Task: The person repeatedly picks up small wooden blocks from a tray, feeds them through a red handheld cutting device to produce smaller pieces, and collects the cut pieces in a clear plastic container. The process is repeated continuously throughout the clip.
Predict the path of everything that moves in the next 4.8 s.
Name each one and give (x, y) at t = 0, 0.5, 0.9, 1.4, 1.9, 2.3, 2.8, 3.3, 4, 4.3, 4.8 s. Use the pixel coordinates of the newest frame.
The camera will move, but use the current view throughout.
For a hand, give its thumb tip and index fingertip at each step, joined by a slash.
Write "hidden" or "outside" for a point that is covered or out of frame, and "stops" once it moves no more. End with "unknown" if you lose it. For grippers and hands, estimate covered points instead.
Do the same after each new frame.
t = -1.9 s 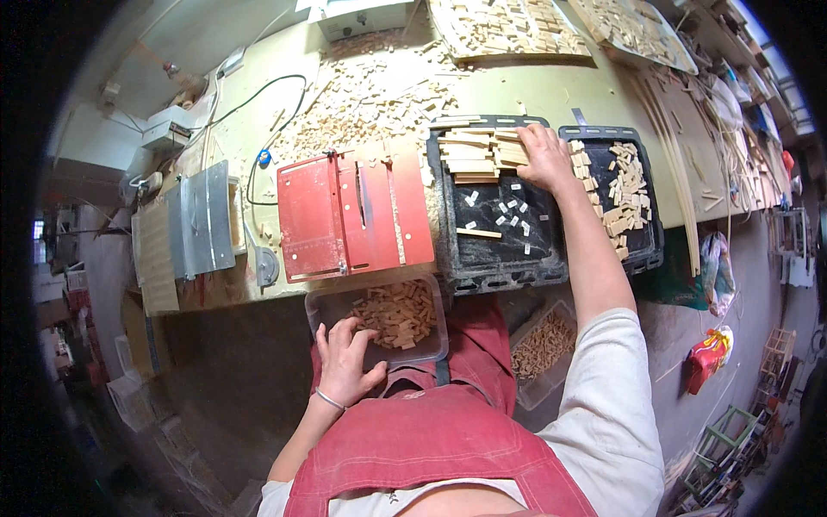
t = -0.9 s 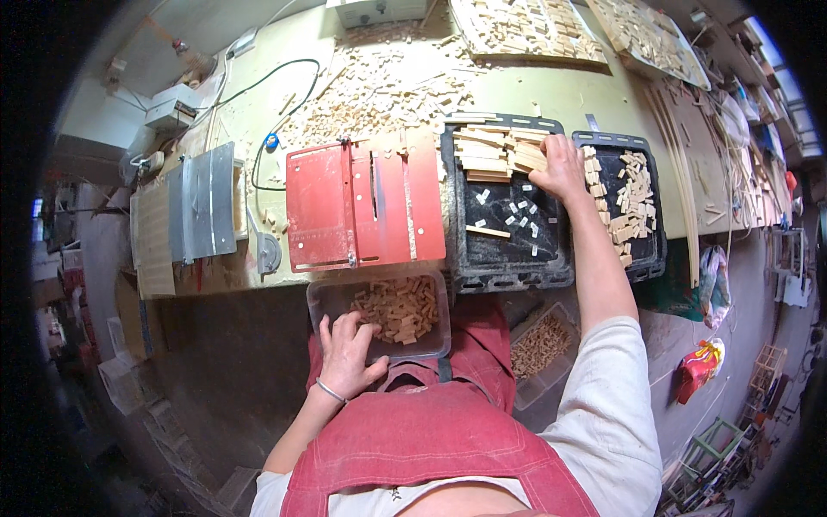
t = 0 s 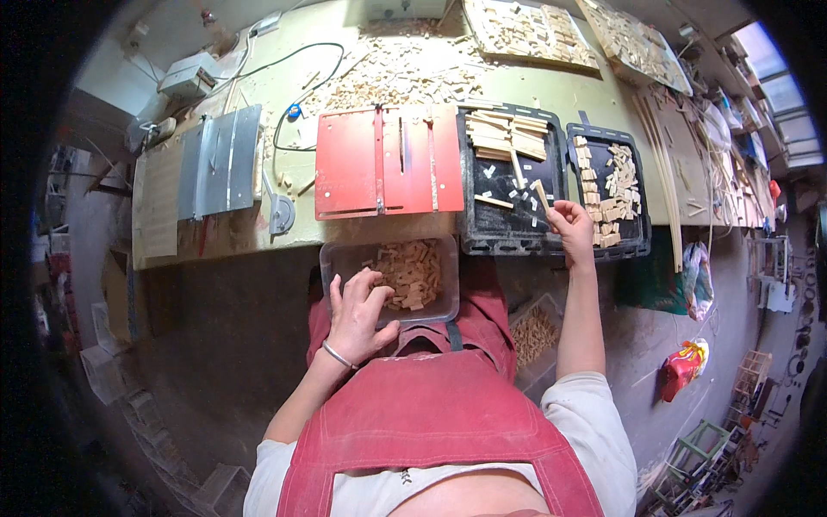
bunch of wooden strips: (541, 196) (523, 233) (467, 209) (420, 188) (418, 187) (417, 185) (415, 173) (414, 152) (418, 188) (407, 189) (405, 164)
left hand: (393, 325)/(388, 293) (395, 323)/(389, 294) (382, 283)/(372, 252) (396, 226)/(381, 187) (399, 203)/(392, 172) (396, 202)/(391, 174) (395, 190)/(391, 161) (395, 170)/(391, 144) (400, 223)/(392, 188) (396, 204)/(390, 174) (395, 186)/(389, 151)
right hand: (548, 210)/(551, 204) (532, 254)/(522, 227) (477, 232)/(474, 204) (436, 193)/(438, 170) (453, 152)/(443, 136) (444, 192)/(441, 163) (432, 184)/(432, 163) (431, 167)/(431, 145) (432, 197)/(432, 177) (416, 202)/(416, 180) (419, 175)/(420, 155)

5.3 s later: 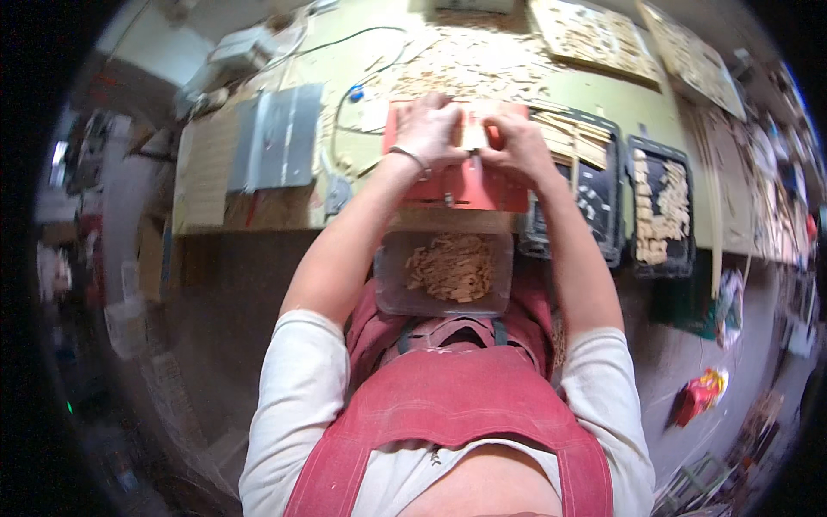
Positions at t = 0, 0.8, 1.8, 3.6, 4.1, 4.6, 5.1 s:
bunch of wooden strips: (474, 133) (653, 219) (658, 212) hidden hidden hidden hidden
left hand: (461, 155)/(451, 123) (437, 289)/(443, 254) (438, 297)/(439, 266) (457, 202)/(450, 159) (456, 197)/(453, 169) stops
right hand: (478, 150)/(482, 131) (646, 218)/(655, 219) (655, 206)/(662, 206) (506, 167)/(507, 137) (522, 168)/(518, 151) (513, 190)/(507, 187) (499, 191)/(496, 183)

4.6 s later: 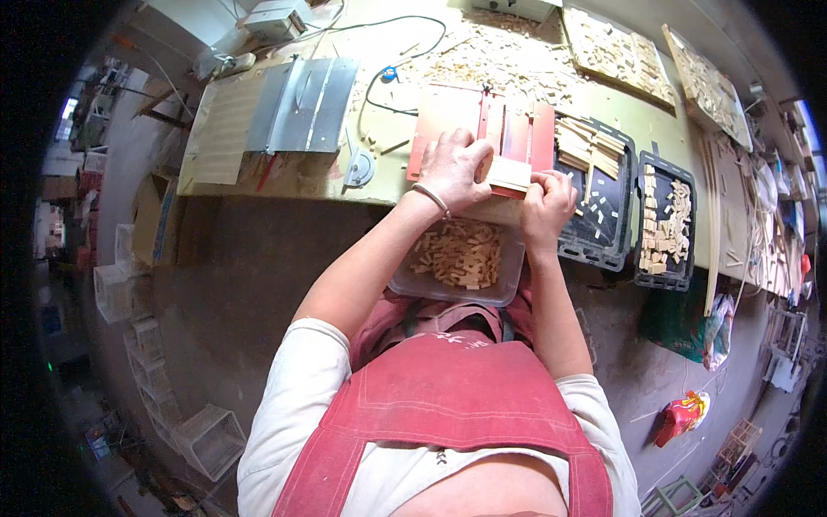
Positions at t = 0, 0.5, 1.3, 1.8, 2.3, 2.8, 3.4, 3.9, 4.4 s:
bunch of wooden strips: (509, 173) (508, 172) (509, 173) (503, 170) (508, 148) (511, 130) (497, 176) (498, 167) (502, 141)
left hand: (482, 186)/(484, 158) (483, 185)/(485, 157) (483, 186)/(485, 156) (482, 183)/(484, 156) (486, 160)/(487, 133) (489, 147)/(486, 118) (483, 190)/(483, 164) (482, 180)/(480, 159) (487, 160)/(485, 131)
right hand: (536, 187)/(531, 184) (524, 185)/(521, 178) (536, 183)/(531, 158) (518, 189)/(520, 166) (518, 166)/(522, 142) (517, 149)/(521, 125) (501, 191)/(505, 161) (507, 185)/(510, 162) (508, 160)/(512, 141)

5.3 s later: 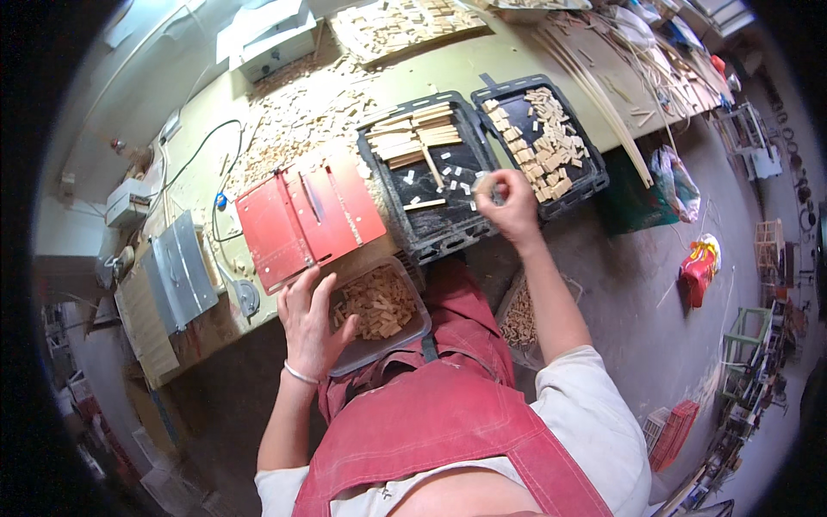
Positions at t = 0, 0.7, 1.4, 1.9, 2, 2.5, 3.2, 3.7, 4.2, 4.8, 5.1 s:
bunch of wooden strips: (496, 193) (546, 187) (558, 188) (558, 188) (558, 188) (558, 188) (558, 188) (558, 188) hidden hidden hidden
bunch of wooden strips: hidden hidden hidden (400, 154) (397, 151) (396, 150) (409, 190) (370, 247) (361, 308) (392, 334) (395, 332)
single wooden strip: (432, 165) (432, 165) (431, 162) (408, 184) stops
left hand: (347, 320)/(331, 277) (364, 333)/(350, 299) (371, 336)/(353, 305) (367, 336)/(348, 307) (365, 337)/(345, 309) (369, 338)/(348, 312) (371, 339)/(351, 311) (375, 325)/(346, 291) (372, 313)/(385, 290) (405, 339)/(418, 337) (408, 342)/(422, 338)
right hand: (479, 195)/(491, 185) (537, 193)/(553, 183) (434, 177)/(444, 168) (411, 166)/(406, 145) (410, 162)/(399, 138) (412, 159)/(401, 137) (413, 215)/(410, 172) (382, 263)/(370, 223) (388, 325)/(381, 301) (391, 323)/(393, 319) (392, 323)/(394, 317)

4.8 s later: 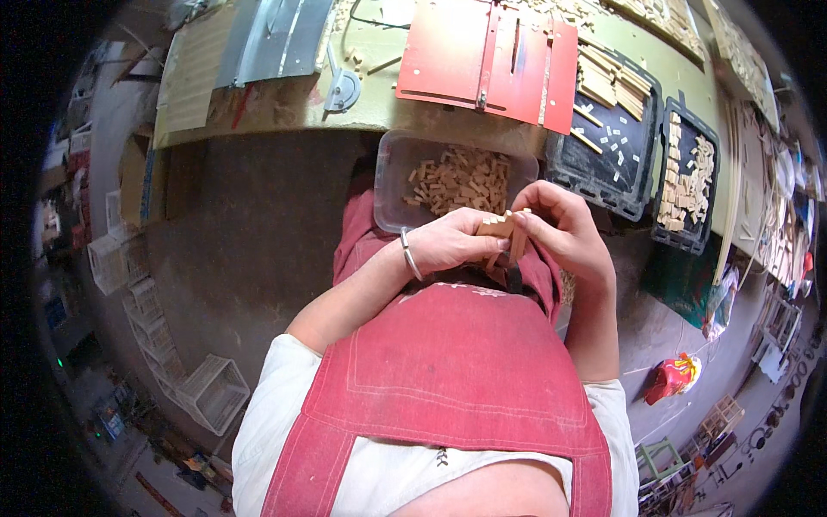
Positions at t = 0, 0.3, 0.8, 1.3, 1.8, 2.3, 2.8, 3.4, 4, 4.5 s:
bunch of wooden strips: (504, 230) (506, 230) (511, 217) (510, 212) (475, 206) (492, 211) (493, 196) (524, 110) (528, 101) (517, 97)
left hand: (508, 243)/(518, 251) (505, 249)/(517, 254) (512, 221)/(524, 208) (508, 214)/(525, 208) (485, 201)/(493, 185) (504, 205)/(511, 194) (500, 189)/(511, 170) (491, 159)/(500, 148) (463, 132)/(450, 89) (486, 107)/(492, 68)
right hand: (514, 219)/(515, 217) (513, 219)/(515, 216) (573, 198)/(567, 200) (545, 226)/(538, 226) (493, 224)/(494, 232) (484, 248)/(518, 227) (485, 229)/(516, 208) (531, 144)/(549, 111) (591, 86)/(584, 68) (585, 69)/(563, 52)

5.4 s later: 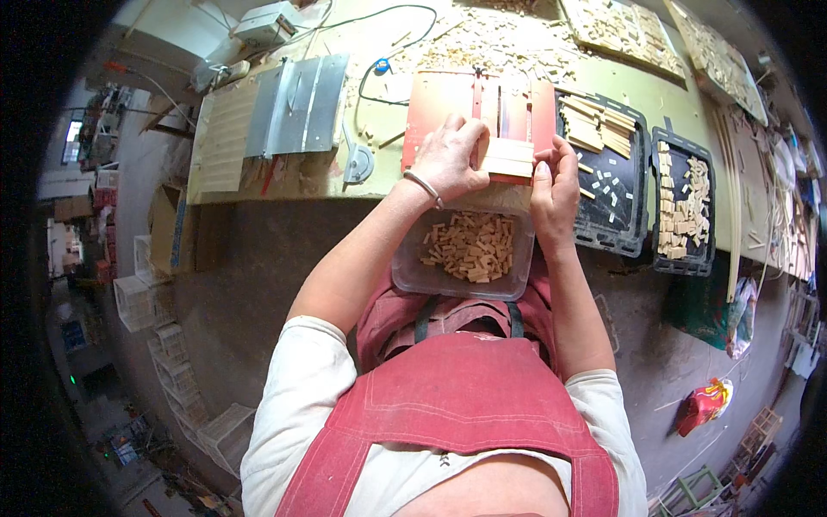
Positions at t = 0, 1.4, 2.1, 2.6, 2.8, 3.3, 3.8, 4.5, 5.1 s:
bunch of wooden strips: (509, 158) (510, 158) (505, 151) (506, 133) (508, 124) (520, 156) (499, 163) (495, 146) (503, 115)
left hand: (478, 169)/(479, 139) (478, 167)/(479, 141) (484, 166)/(481, 133) (485, 145)/(482, 116) (485, 138)/(481, 110) (482, 214)/(481, 169) (483, 180)/(483, 141) (483, 160)/(483, 123) (489, 135)/(483, 100)
right hand: (543, 164)/(552, 138) (539, 186)/(539, 157) (520, 172)/(522, 141) (522, 153)/(522, 121) (523, 143)/(522, 112) (531, 174)/(531, 142) (514, 183)/(515, 151) (512, 165)/(510, 137) (509, 137)/(512, 109)

